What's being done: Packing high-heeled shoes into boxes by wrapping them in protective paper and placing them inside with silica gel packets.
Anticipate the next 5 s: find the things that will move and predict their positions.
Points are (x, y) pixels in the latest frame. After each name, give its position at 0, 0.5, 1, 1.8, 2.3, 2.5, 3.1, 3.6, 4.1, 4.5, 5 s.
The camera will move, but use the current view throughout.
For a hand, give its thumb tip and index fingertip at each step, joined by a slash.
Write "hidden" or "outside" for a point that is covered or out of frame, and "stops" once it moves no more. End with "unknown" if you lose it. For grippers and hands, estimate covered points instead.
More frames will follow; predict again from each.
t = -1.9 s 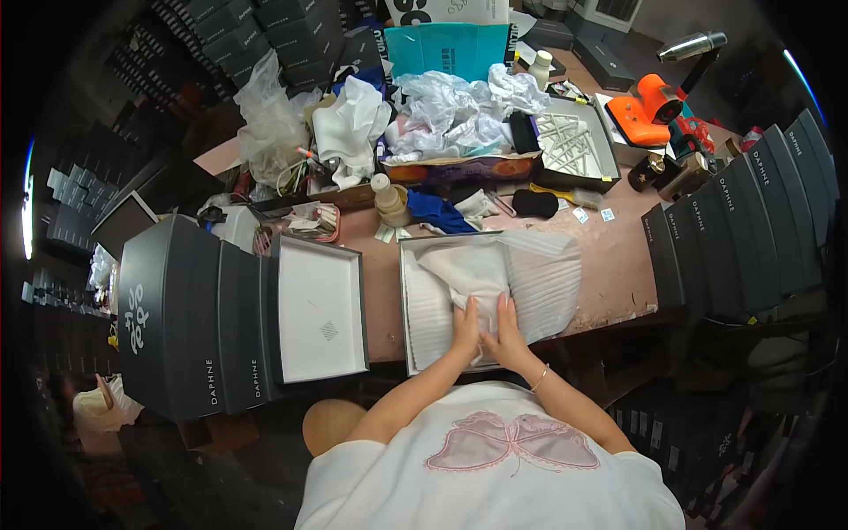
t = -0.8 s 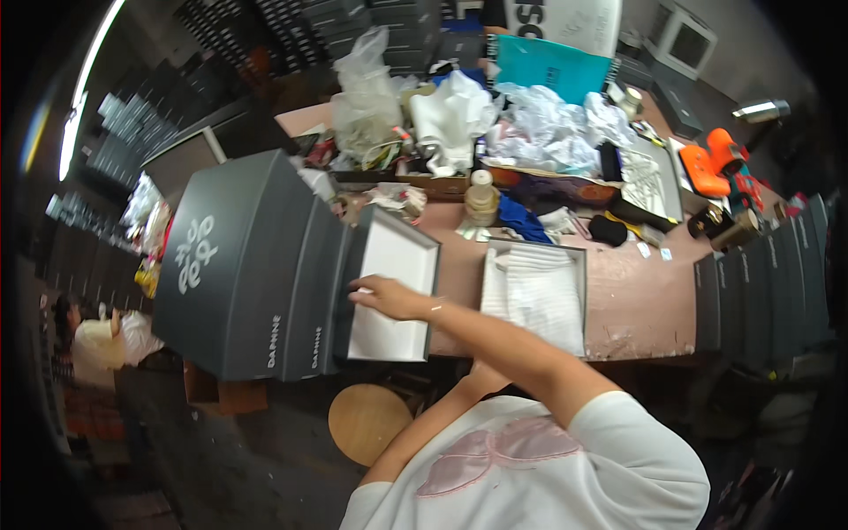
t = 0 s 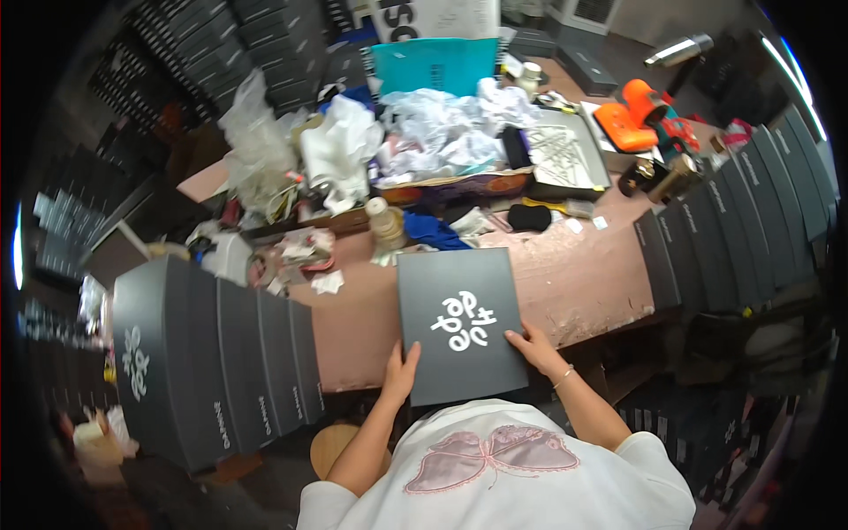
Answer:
dark grey shoe box base: (464, 347) (485, 332) (605, 267) (604, 291) stops
dark grey shoe box lid: (462, 322) (464, 327) (645, 277) stops
dark grey shoe box base: (212, 358) (212, 358) (212, 358) (245, 391) (436, 363) (463, 346) (485, 332) (488, 334) (492, 315) stops
dark grey shoe box lid: (152, 363) (152, 363) (152, 363) (174, 345) (434, 345) (463, 332) (477, 315) (480, 318) (482, 298) (376, 319) (350, 368)
ribbed white foam sheet: hidden hidden hidden hidden hidden hidden hidden hidden hidden (423, 317) (401, 326)
left hand: (409, 346)/(404, 340) (412, 347)/(419, 350) (585, 353)/(586, 327) (169, 419)/(157, 394) (384, 409)/(385, 390) (407, 358)/(413, 356) (392, 340)/(429, 344) (421, 331)/(444, 336) (381, 339)/(393, 328) (400, 363)/(359, 318) (449, 351)/(433, 318)
right hand: (507, 333)/(507, 320) (507, 341)/(507, 328) (595, 303)/(611, 268) (241, 333)/(246, 299) (484, 361)/(479, 345) (509, 335)/(513, 338) (554, 309)/(536, 320) (547, 319)/(540, 329) (568, 304)/(547, 300) (426, 410)/(425, 401) (442, 388)/(432, 360)

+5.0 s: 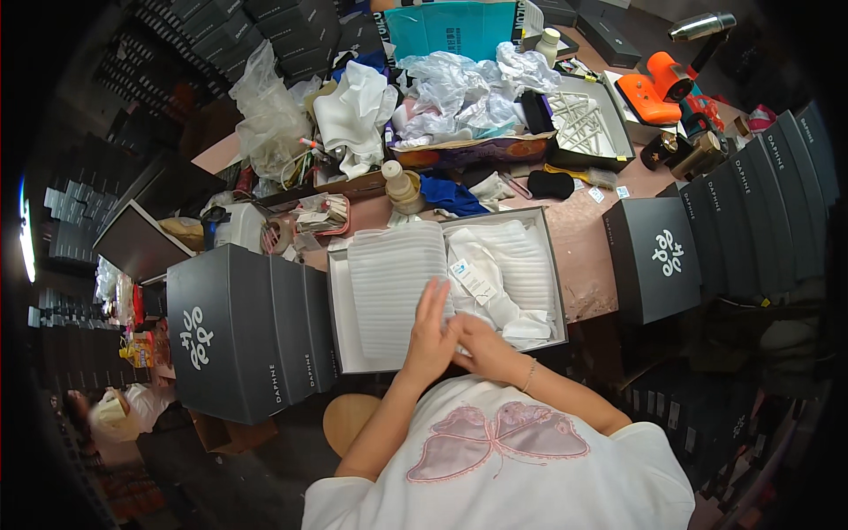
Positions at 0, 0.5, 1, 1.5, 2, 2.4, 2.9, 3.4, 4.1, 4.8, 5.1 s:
ribbed white foam sheet: (398, 289) (400, 294) (415, 266) stops
white wrapping paper: (493, 289) (474, 281) (531, 278) (465, 292) (433, 279) (432, 311) (432, 312) (296, 249) (353, 302) stops
beige satin high-heeled shoe: hidden hidden (525, 262) (470, 270) (436, 258) (422, 275) (461, 293) (526, 293) (441, 295) (415, 279) (436, 287)
white shoe support stick: hidden hidden hidden hidden hidden hidden hidden (554, 293) (458, 321) hidden hidden
left hand: (460, 319)/(444, 284) (469, 306)/(449, 272) (487, 313)/(478, 285) (425, 309)/(432, 294) (404, 300)/(423, 282) (394, 291)/(396, 261) (376, 311)/(387, 290) (270, 279)/(269, 259) (419, 295)/(427, 276) (418, 287)/(377, 284) (398, 307)/(416, 281)
right hand: (452, 357)/(443, 328) (495, 312)/(496, 290) (573, 292)/(564, 272) (515, 267)/(524, 234) (481, 301)/(493, 250) (444, 318)/(431, 259) (534, 300)/(488, 282) (602, 320)/(580, 285) (464, 335)/(470, 334) (535, 216)/(539, 215) (433, 241)/(416, 240)

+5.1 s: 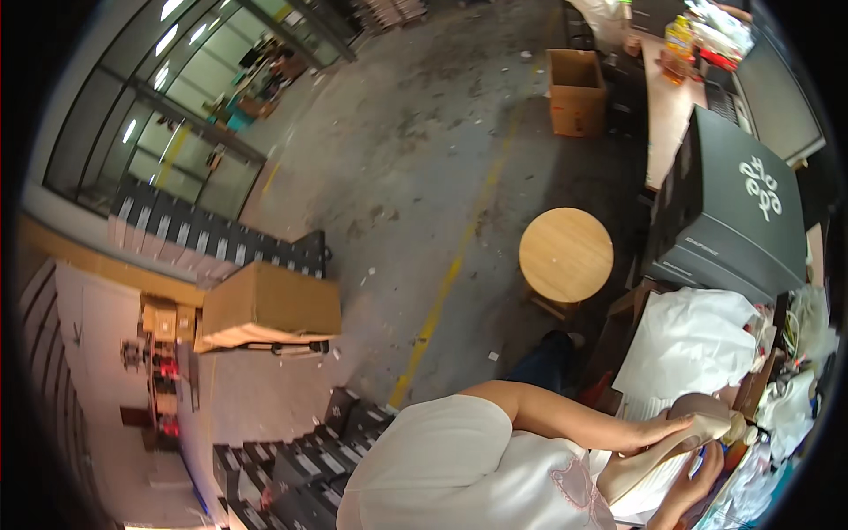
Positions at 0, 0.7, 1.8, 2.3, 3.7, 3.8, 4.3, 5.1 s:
beige satin high-heeled shoe: (676, 440) (662, 436) (628, 431) (629, 436) (637, 499) (653, 489) (625, 464) (653, 451)
left hand: (693, 413)/(683, 416) (674, 417)/(663, 436) (657, 417)/(638, 432) (660, 419)/(640, 435) (617, 487)/(665, 489) (642, 485)/(674, 481) (689, 461)/(667, 463) (702, 445)/(687, 444)
right hand: (702, 460)/(712, 449) (677, 439)/(682, 438) (633, 437)/(637, 440) (632, 443)/(639, 444) (614, 510)/(647, 485) (633, 508)/(660, 487) (648, 471)/(656, 456) (621, 479)/(634, 460)

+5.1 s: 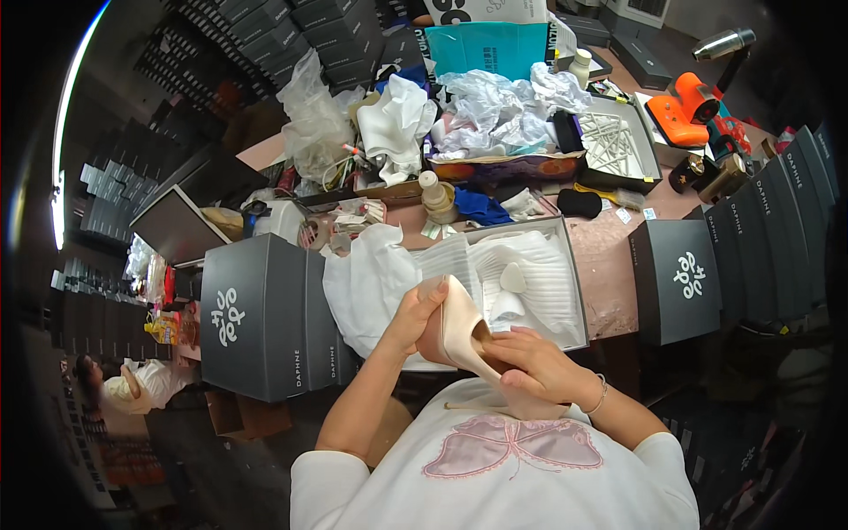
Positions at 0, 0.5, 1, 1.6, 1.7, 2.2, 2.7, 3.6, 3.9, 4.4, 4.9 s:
beige satin high-heeled shoe: (470, 344) (474, 350) (457, 340) (456, 346) (453, 343) (470, 338) (462, 340) (474, 360) (455, 349) (469, 340) (479, 346)
white toe shaper insert: (513, 278) (513, 278) (513, 278) (512, 273) (505, 286) (479, 345) (461, 318) (448, 321) (444, 322) hidden hidden
crumpled paper wad: (505, 310) (505, 310) (505, 310) (505, 310) (505, 310) (505, 310) (505, 310) (507, 311) (508, 312) (460, 317) hidden
left hand: (441, 284)/(454, 289) (439, 288)/(454, 299) (402, 322)/(430, 313) (405, 325)/(447, 316) (406, 326)/(448, 316) (431, 311)/(462, 306) (426, 317)/(462, 313) (436, 329)/(469, 323) (417, 328)/(459, 328) (434, 317)/(472, 312) (440, 319)/(488, 328)
right hand: (502, 377)/(489, 354) (464, 352)/(467, 351) (449, 324)/(448, 334) (517, 282)/(514, 273) (518, 288)/(516, 282) (492, 365)/(488, 347) (465, 333)/(463, 319) (464, 317)/(450, 276) (507, 326)/(505, 306) (467, 338)/(467, 321) (469, 324)/(477, 269)

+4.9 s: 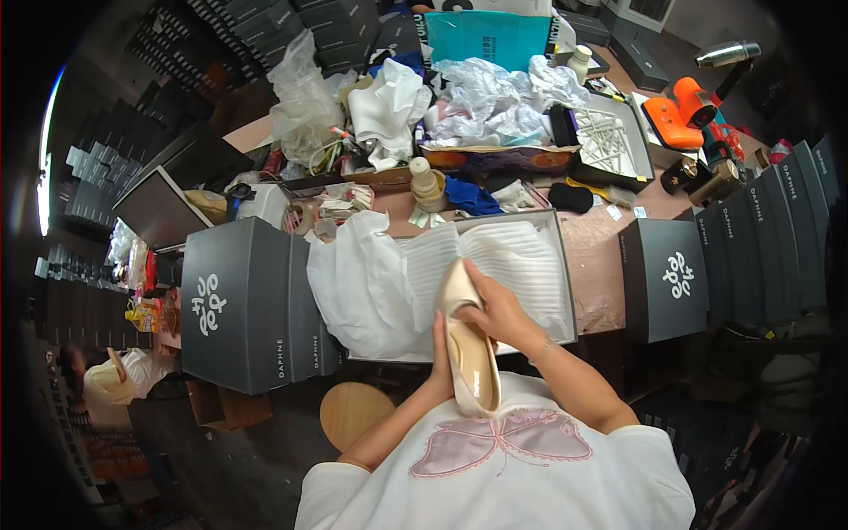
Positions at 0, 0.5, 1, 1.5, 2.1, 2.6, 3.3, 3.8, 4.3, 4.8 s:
ribbed white foam sheet: (429, 262) (429, 262) (499, 274) (421, 272) stops
beige satin high-heeled shoe: (466, 338) (395, 300) (381, 294) stops
white wrapping paper: hidden hidden (489, 240) (504, 248) (488, 248) (450, 258) (456, 262) (485, 296) (501, 320) (538, 258)
beige satin high-heeled shoe: hidden hidden hidden (506, 251) (486, 253) (446, 252) (467, 273) (492, 231) (500, 251) (608, 204)
white shoe support stick: hidden hidden hidden hidden hidden hidden hidden (492, 204) (502, 231) (501, 284)
left hand: (428, 309)/(477, 320) (408, 277)/(378, 261) (482, 251)/(447, 229) (577, 381)/(589, 368) (486, 311)/(513, 297) (409, 305)/(449, 286) (435, 294)/(462, 283) (483, 316)/(491, 302) (489, 338)/(493, 331) (460, 277)/(469, 268)
right hand: (458, 315)/(468, 259) (531, 291)/(530, 266) (565, 281)/(567, 276) (512, 275)/(513, 242) (533, 263)/(542, 233) (514, 323)/(523, 317) (496, 284)/(497, 266) (490, 362)/(495, 356) (520, 242)/(525, 231) (621, 184)/(614, 165)

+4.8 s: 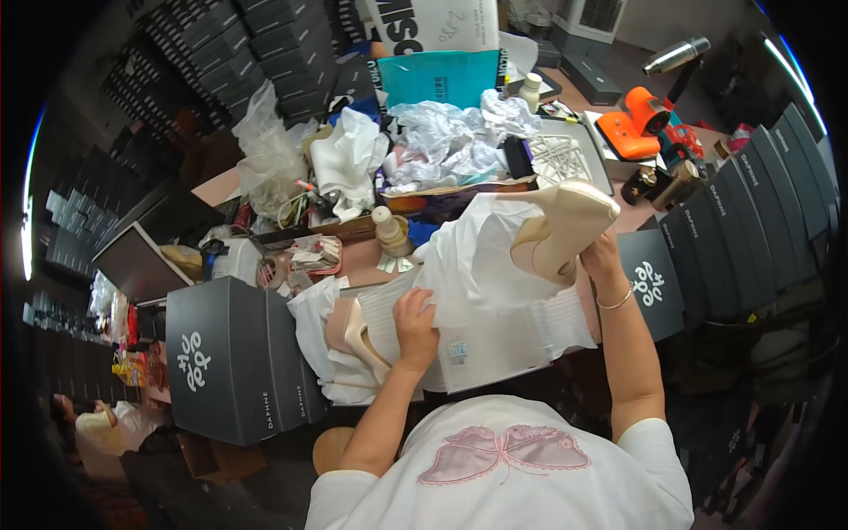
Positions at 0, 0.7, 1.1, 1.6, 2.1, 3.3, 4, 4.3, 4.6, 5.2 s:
beige satin high-heeled shoe: (563, 232) (489, 356) (428, 308) (443, 314) (456, 356) (426, 354) (430, 355) (421, 312) (462, 361) (445, 360)
white shoe support stick: (471, 319) (473, 420) (454, 332) (537, 204) hidden hidden hidden hidden hidden hidden
crumpled paper wad: hidden hidden hidden hidden hidden (471, 314) (474, 289) hidden hidden hidden
white toe shaper insert: hidden hidden hidden (445, 292) hidden (416, 340) (488, 313) (491, 293) stops
left hand: (430, 317)/(438, 307) (451, 317)/(477, 326) (442, 333)/(426, 314) (421, 311)/(445, 306) (426, 346)/(453, 335) (405, 355)/(425, 345) (409, 354)/(423, 344) (447, 357)/(418, 331) (442, 393)/(410, 331) (440, 351)/(429, 321)
right hand: (574, 211)/(566, 193) (462, 398)/(452, 391) (458, 349)/(467, 340) (554, 224)/(554, 215) (450, 338)/(446, 332) (461, 348)/(457, 325) (485, 332)/(485, 308) (453, 288)/(436, 280) (459, 367)/(442, 311) (482, 405)/(459, 383)

